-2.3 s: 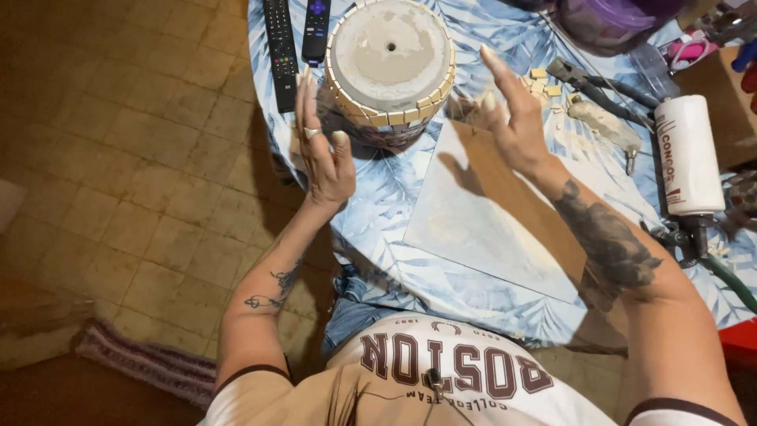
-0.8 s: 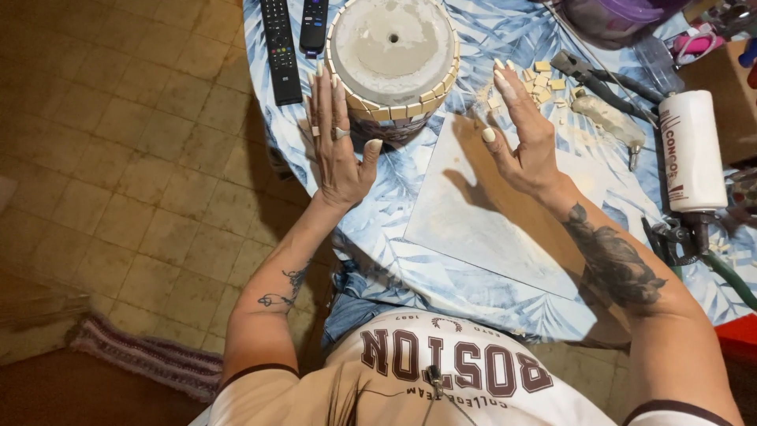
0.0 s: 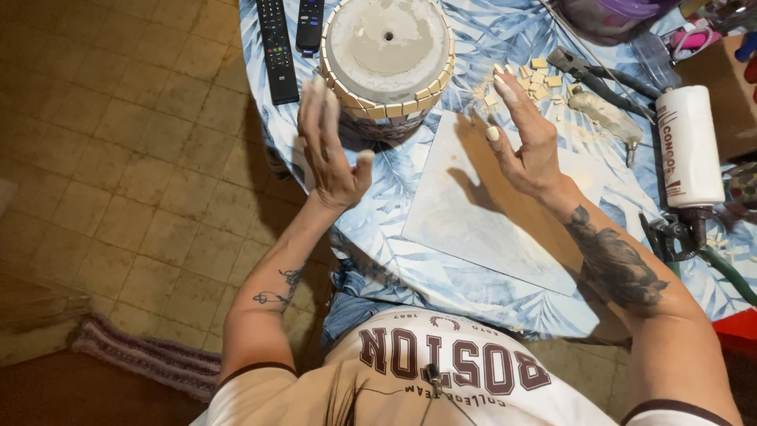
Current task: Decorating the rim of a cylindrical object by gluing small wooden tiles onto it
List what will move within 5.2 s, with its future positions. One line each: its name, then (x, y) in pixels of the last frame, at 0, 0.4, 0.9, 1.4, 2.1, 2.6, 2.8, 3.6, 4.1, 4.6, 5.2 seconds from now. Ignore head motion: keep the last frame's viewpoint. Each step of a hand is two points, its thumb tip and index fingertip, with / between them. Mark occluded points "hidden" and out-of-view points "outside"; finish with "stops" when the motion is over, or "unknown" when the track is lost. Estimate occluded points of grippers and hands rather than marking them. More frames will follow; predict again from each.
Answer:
left hand: (371, 158)/(337, 102) (497, 151)/(517, 154) (530, 243)/(552, 211) (474, 206)/(497, 185) (456, 194)/(477, 170) (453, 196)/(472, 170) (455, 196)/(473, 170) (454, 188)/(470, 168) stops
right hand: (491, 128)/(498, 82) (492, 222)/(499, 151) (566, 158)/(581, 123) (604, 125)/(593, 113) (527, 74)/(525, 65) (531, 72)/(534, 72) (550, 78)/(548, 76) (553, 134)/(551, 121) (589, 95)/(580, 83) (569, 86)/(569, 80) (549, 97)/(553, 90)

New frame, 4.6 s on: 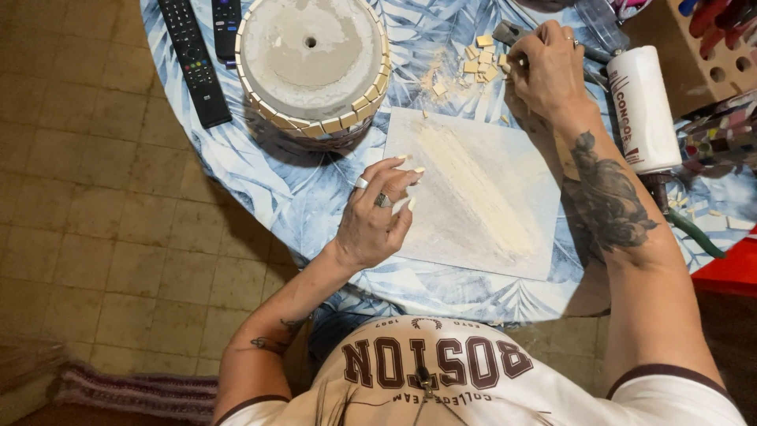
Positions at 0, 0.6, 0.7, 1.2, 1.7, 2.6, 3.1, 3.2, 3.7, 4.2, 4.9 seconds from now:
small square yellow tile: hidden hidden hidden hidden hidden hidden hidden hidden (499, 76) (440, 145) (396, 160)
small square yellow tile: hidden hidden hidden (491, 77) (487, 145) (465, 141) (467, 142) (467, 141) (456, 127) (443, 109) (443, 109)
left hand: (404, 201)/(419, 173) (406, 200)/(422, 173) (409, 202)/(426, 176) (448, 186)/(457, 157) (484, 153)/(489, 140) (467, 135)/(467, 142) (460, 140)/(463, 142) (462, 139)/(462, 140) (459, 111)/(470, 81) (433, 144)/(438, 146) (386, 165)/(396, 175)
right hand: (517, 62)/(517, 56) (498, 77)/(502, 68) (501, 79)/(503, 70) (494, 79)/(495, 66) (489, 148)/(496, 124) (530, 74)/(533, 64) (501, 48)/(502, 39) (497, 45)/(498, 39) (497, 70)/(503, 73) (463, 149)/(461, 165) (403, 162)/(401, 154)

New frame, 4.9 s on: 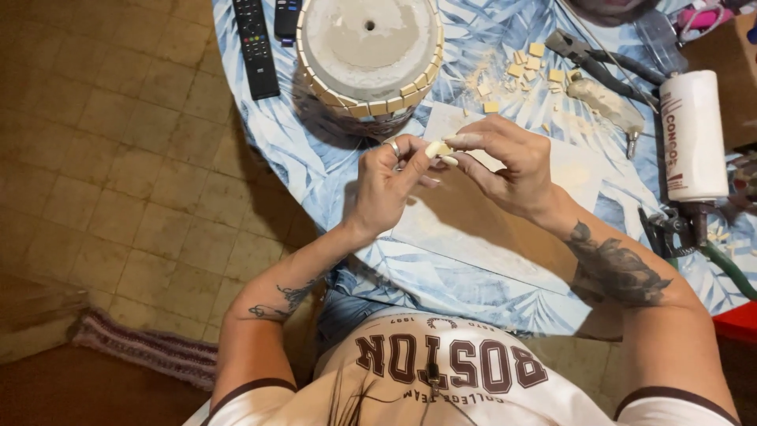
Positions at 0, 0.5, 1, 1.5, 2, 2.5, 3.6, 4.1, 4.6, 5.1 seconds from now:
small square yellow tile: (441, 148) (378, 107) (385, 95) (387, 94) (387, 94) (390, 91) (392, 96) stops
left hand: (432, 150)/(439, 163) (361, 129)/(354, 108) (368, 114)/(366, 98) (370, 107)/(371, 94) (375, 101)/(375, 94) (380, 98)/(380, 92) (379, 127)/(374, 116) (375, 124)/(375, 107) (375, 125)/(374, 107) (389, 146)/(386, 124)
right hand: (447, 151)/(447, 142) (407, 100)/(402, 89) (397, 90)/(394, 78) (394, 93)/(398, 82) (397, 91)/(399, 83) (398, 90)/(404, 82) (413, 128)/(407, 115) (411, 127)/(406, 107) (411, 127)/(406, 107) (455, 150)/(455, 145)

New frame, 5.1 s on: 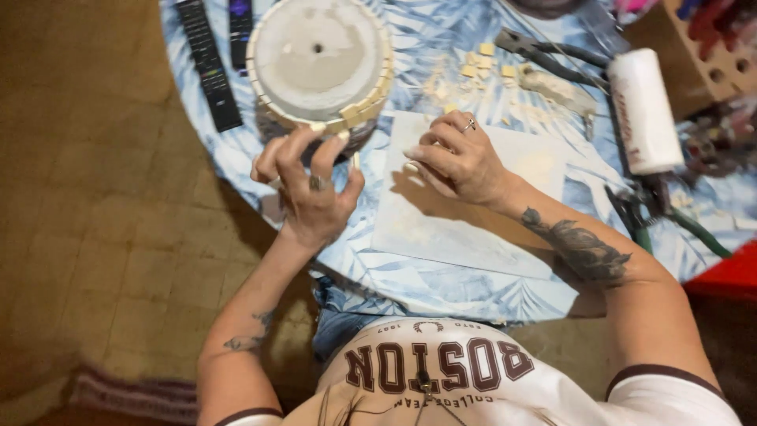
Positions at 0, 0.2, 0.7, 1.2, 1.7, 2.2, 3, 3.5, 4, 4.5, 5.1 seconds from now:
thin black pencil: (616, 205) (616, 205) (616, 205) (613, 196) (612, 195) (632, 217) (585, 144) (400, 167) (399, 162) (411, 175) (412, 184)
left hand: (350, 164)/(343, 144) (395, 191)/(400, 175) (403, 199)/(411, 186) (384, 211)/(388, 202) (392, 216)/(402, 212) (432, 230)/(440, 220) (337, 164)/(341, 147) (339, 162)/(336, 135) (335, 133)/(333, 107) (331, 122)/(338, 96) (331, 120)/(343, 97)
right hand: (414, 160)/(414, 154) (480, 157)/(479, 149) (624, 211)/(640, 209) (614, 206)/(630, 194) (606, 204)/(620, 195) (656, 247)/(666, 219) (564, 147)/(563, 110) (379, 174)/(382, 163) (382, 167)/(379, 157) (388, 185)/(396, 168) (393, 196)/(392, 177)

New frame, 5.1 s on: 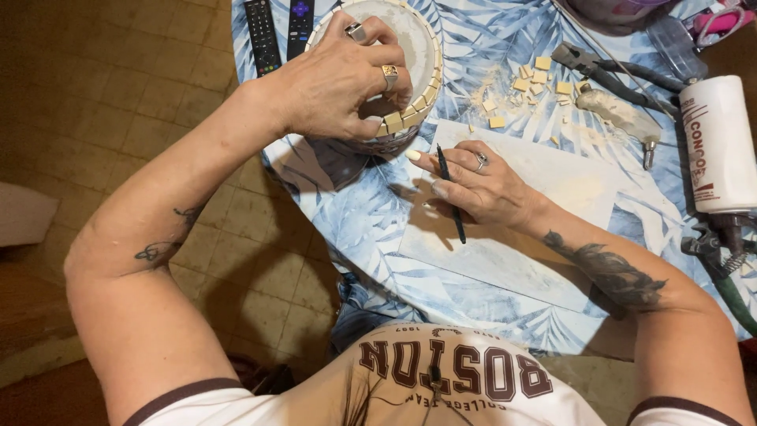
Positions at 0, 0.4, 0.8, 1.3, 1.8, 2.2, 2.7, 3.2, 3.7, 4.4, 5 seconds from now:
thin black pencil: (451, 193) (445, 193) (444, 196) (441, 188) (450, 194) (479, 230) (443, 199) (435, 187) (427, 180) stops
left hand: (378, 122)/(392, 101) (375, 120)/(389, 99) (373, 121)/(388, 100) (373, 123)/(385, 98) (375, 123)/(386, 99) (377, 123)/(387, 104) (376, 123)/(375, 106) (375, 125)/(368, 96) (376, 126)/(372, 98) (373, 123)/(370, 100) (376, 124)/(375, 103)
right hand: (429, 203)/(431, 184) (423, 205)/(426, 185) (417, 217)/(424, 186) (433, 176)/(416, 162) (428, 174)/(425, 164) (451, 210)/(450, 196) (428, 181)/(417, 162) (425, 177)/(414, 156) (422, 171)/(410, 153) stops

